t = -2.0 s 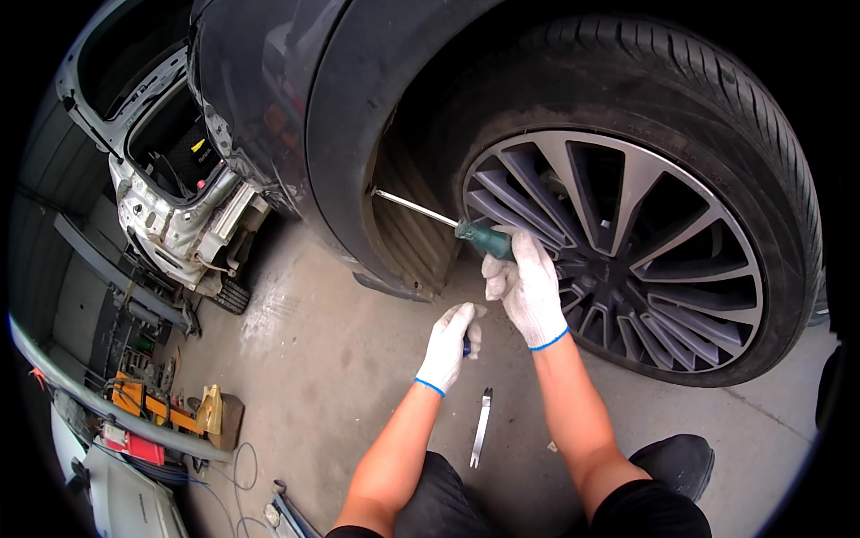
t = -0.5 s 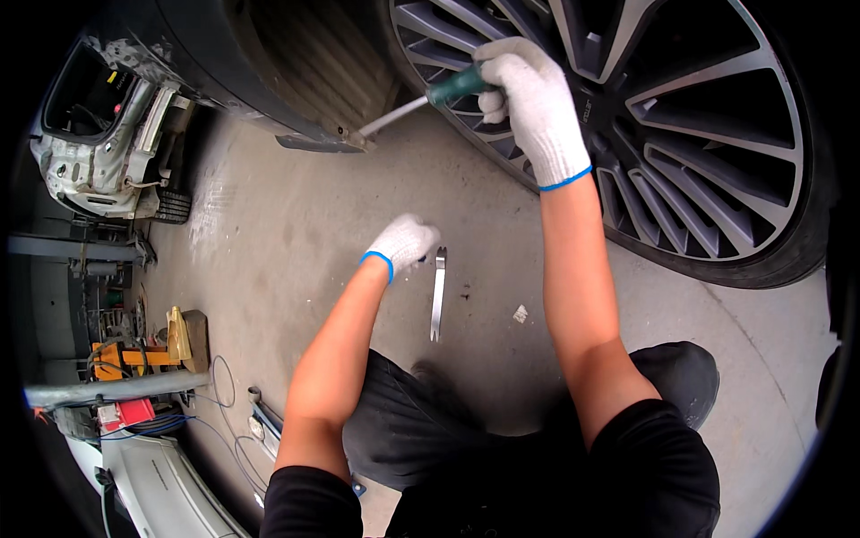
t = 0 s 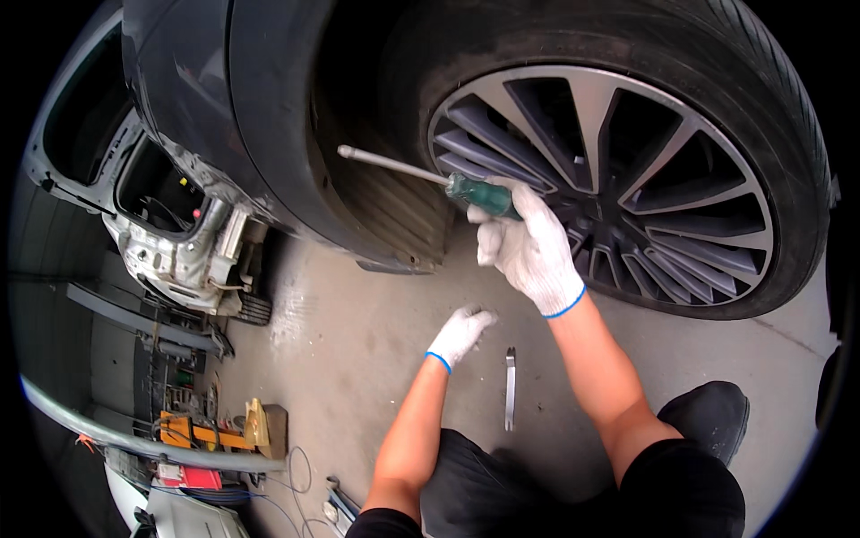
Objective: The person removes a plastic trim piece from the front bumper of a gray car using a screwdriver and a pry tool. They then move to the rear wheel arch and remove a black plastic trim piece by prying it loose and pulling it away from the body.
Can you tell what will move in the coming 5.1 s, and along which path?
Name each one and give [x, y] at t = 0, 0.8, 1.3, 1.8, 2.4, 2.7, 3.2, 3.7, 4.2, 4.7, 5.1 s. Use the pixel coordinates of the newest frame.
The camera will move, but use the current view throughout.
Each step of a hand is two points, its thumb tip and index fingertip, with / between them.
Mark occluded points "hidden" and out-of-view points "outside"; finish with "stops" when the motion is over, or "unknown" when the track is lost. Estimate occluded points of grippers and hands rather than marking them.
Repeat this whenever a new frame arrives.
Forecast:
green-handled screwdriver: [454, 186] [530, 69] [454, 77] [413, 108] [499, 195] [472, 204] [528, 287] [554, 346] [623, 400] [599, 392] [599, 392]
small blue-handled screwdriver: hidden hidden hidden hidden hidden hidden [507, 308] [522, 303] [529, 342] [533, 369] [537, 371]
left hand: [493, 317]/[491, 320] [483, 315]/[485, 318] [417, 342]/[421, 342] [436, 369]/[434, 368] [527, 286]/[528, 288] [557, 293]/[559, 297] [529, 294]/[542, 300] [532, 290]/[540, 292] [533, 330]/[531, 327] [535, 369]/[534, 366] [544, 371]/[550, 363]
right hand: [522, 184]/[486, 183] [585, 134]/[522, 113] [519, 134]/[476, 115] [482, 155]/[441, 142] [519, 272]/[489, 216] [471, 261]/[470, 225] [522, 331]/[521, 308] [558, 370]/[576, 370] [631, 411]/[646, 402] [570, 321]/[577, 313] [544, 418]/[544, 411]

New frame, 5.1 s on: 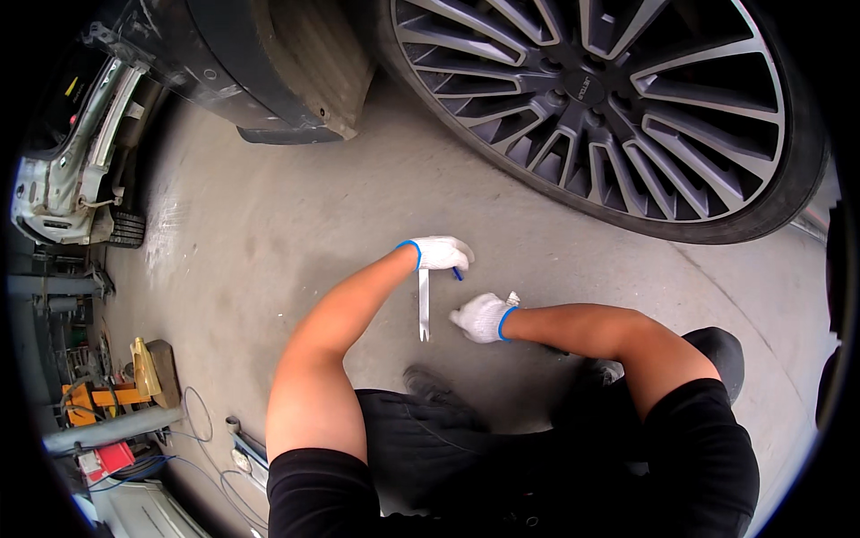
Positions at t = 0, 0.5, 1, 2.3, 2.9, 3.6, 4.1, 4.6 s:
flat metal pry tool: [423, 301] [428, 290] [414, 311] [414, 311] [414, 311] [403, 315] [383, 203] [381, 148]
black plastic wheel arch trim: [235, 34] [235, 34] [235, 34] outside outside outside hidden hidden
left hand: [465, 271]/[468, 263] [421, 181]/[413, 173] [273, 110]/[258, 123] [308, 121]/[311, 121] [334, 117]/[287, 123] [335, 117]/[276, 132] [307, 115]/[233, 136] [295, 110]/[231, 115]
right hand: [465, 326]/[462, 318] [421, 325]/[422, 321] [389, 243]/[386, 221] [341, 95]/[333, 86] [347, 98]/[338, 96] [416, 324]/[421, 321] [378, 208]/[366, 205] [371, 168]/[372, 168]

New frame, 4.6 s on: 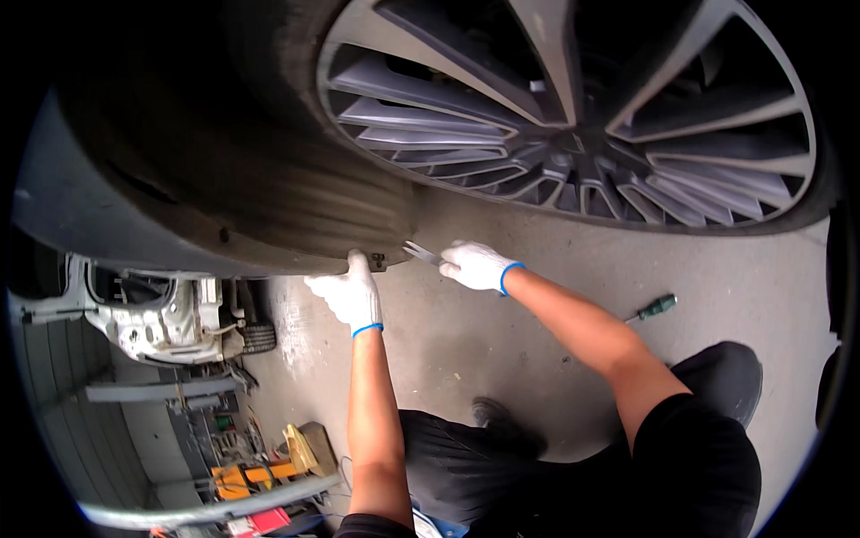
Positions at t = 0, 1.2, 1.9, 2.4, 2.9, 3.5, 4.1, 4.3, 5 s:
flat metal pry tool: [438, 260] [425, 280] [400, 264] hidden hidden hidden [407, 263] [385, 262] [341, 274]
black plastic wheel arch trim: [60, 175] [88, 180] [158, 160] [276, 146] [289, 138] [303, 120] [267, 134] [260, 131] [285, 93]
left hand: [355, 254]/[306, 271] [350, 250]/[309, 264] [394, 268]/[376, 269] [395, 247]/[397, 251] [394, 247]/[396, 251] [390, 250]/[370, 258] [388, 255]/[357, 267] [384, 257]/[355, 270] [375, 244]/[345, 263]
right hand: [442, 271]/[444, 266] [398, 275]/[397, 268] [407, 268]/[415, 267] [402, 262]/[416, 265] [408, 257]/[420, 257] [411, 250]/[422, 251] [429, 252]/[446, 252] [410, 248]/[429, 247] [370, 254]/[385, 249]

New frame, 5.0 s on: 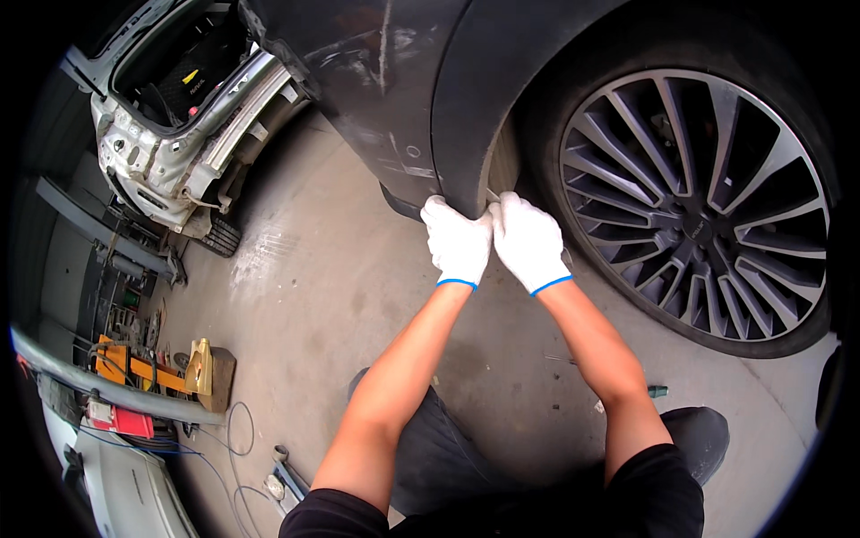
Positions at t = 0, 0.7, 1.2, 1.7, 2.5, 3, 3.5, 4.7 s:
flat metal pry tool: [497, 199] [495, 192] [491, 190] [493, 192] [492, 202] [524, 236] [528, 220] hidden
black plastic wheel arch trim: [511, 34] [521, 25] [509, 30] [495, 40] [484, 45] outside outside [557, 137]
left hand: [489, 205]/[441, 203] [491, 202]/[444, 201] [489, 203]/[443, 202] [487, 201]/[441, 201] [484, 208]/[436, 199] [462, 214]/[408, 197] [469, 207]/[413, 201] [512, 231]/[470, 207]
right hand: [492, 208]/[505, 213] [490, 201]/[500, 207] [487, 198]/[495, 204] [489, 198]/[504, 207] [492, 212]/[504, 219] [499, 240]/[499, 238] [486, 219]/[494, 222] [546, 222]/[552, 221]

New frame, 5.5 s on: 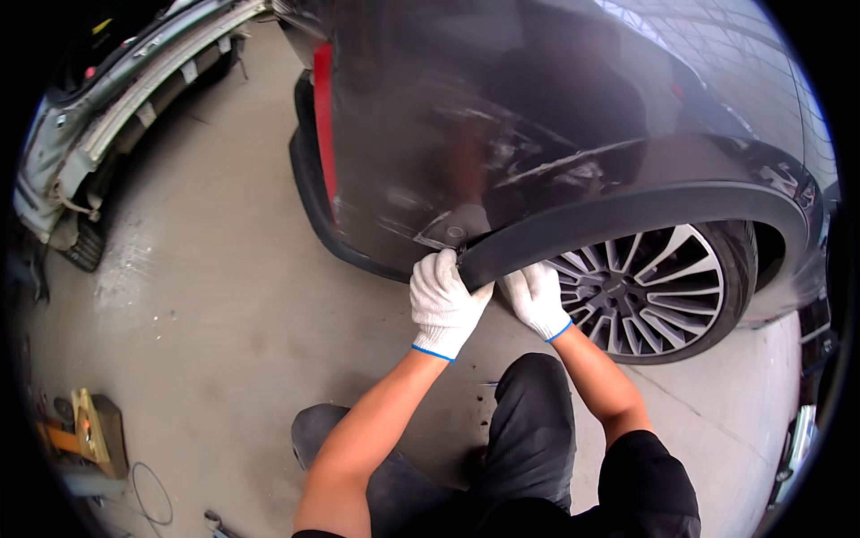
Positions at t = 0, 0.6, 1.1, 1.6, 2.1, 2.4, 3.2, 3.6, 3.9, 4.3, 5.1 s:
small blue-handled screwdriver: [493, 384] [493, 384] [493, 384] [493, 384] [493, 384] [484, 386] [557, 302] [583, 282] [583, 273] [576, 264] [554, 275]
flat metal pry tool: hidden hidden hidden hidden [517, 369] [500, 445] stops
black plastic wheel arch trim: [625, 211] [612, 189] [616, 183] [603, 193] [520, 175] [523, 174] [635, 219] [620, 221] [601, 223] [589, 224] [577, 216]
left hand: [482, 277]/[450, 248] [485, 274]/[449, 243] [486, 268]/[455, 238] [492, 269]/[467, 236] [491, 266]/[449, 238] [484, 270]/[427, 237] [496, 289]/[485, 242] [517, 271]/[495, 242] [519, 273]/[498, 244] [516, 270]/[496, 240] [533, 261]/[493, 229]
right hand: [507, 270]/[506, 265] [503, 261]/[494, 258] [507, 263]/[501, 258] [506, 257]/[494, 255] [513, 372]/[514, 371] [489, 406]/[493, 399] [534, 307]/[542, 289] [604, 311]/[588, 274] [608, 299]/[596, 263] [585, 275]/[599, 228] [595, 319]/[611, 232]

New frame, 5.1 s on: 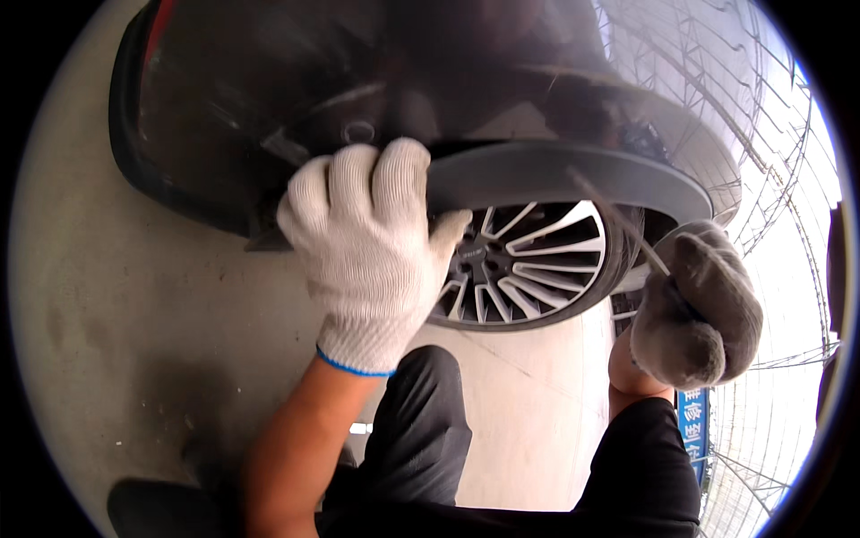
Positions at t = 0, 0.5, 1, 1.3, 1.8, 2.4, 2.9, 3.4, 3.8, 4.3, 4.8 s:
small blue-handled screwdriver: [658, 264] [628, 222] [598, 200] [584, 193] [606, 224] [568, 198] [573, 194] [592, 219] [567, 198] [586, 195] [611, 234]
black plastic wheel arch trim: [544, 172] [547, 168] [533, 174] [527, 179] [535, 183] [526, 184] [528, 186] [535, 185] [530, 187] [530, 189] [539, 183]
left hand: [445, 215]/[425, 159] [445, 208]/[412, 152] [446, 216]/[416, 159] [463, 208]/[430, 157] [473, 200]/[433, 172] [470, 203]/[433, 174] [475, 211]/[439, 182] [481, 200]/[437, 174] [477, 206]/[445, 185] [478, 211]/[447, 189] [484, 205]/[436, 164]
right hand: [665, 320]/[675, 217] [618, 244]/[639, 195] [623, 254]/[597, 204] [567, 250]/[570, 211] [667, 293]/[621, 263] [537, 274]/[546, 243] [568, 240]/[577, 209] [635, 247]/[609, 252] [532, 273]/[542, 243] [576, 200]/[582, 195] [679, 302]/[624, 270]

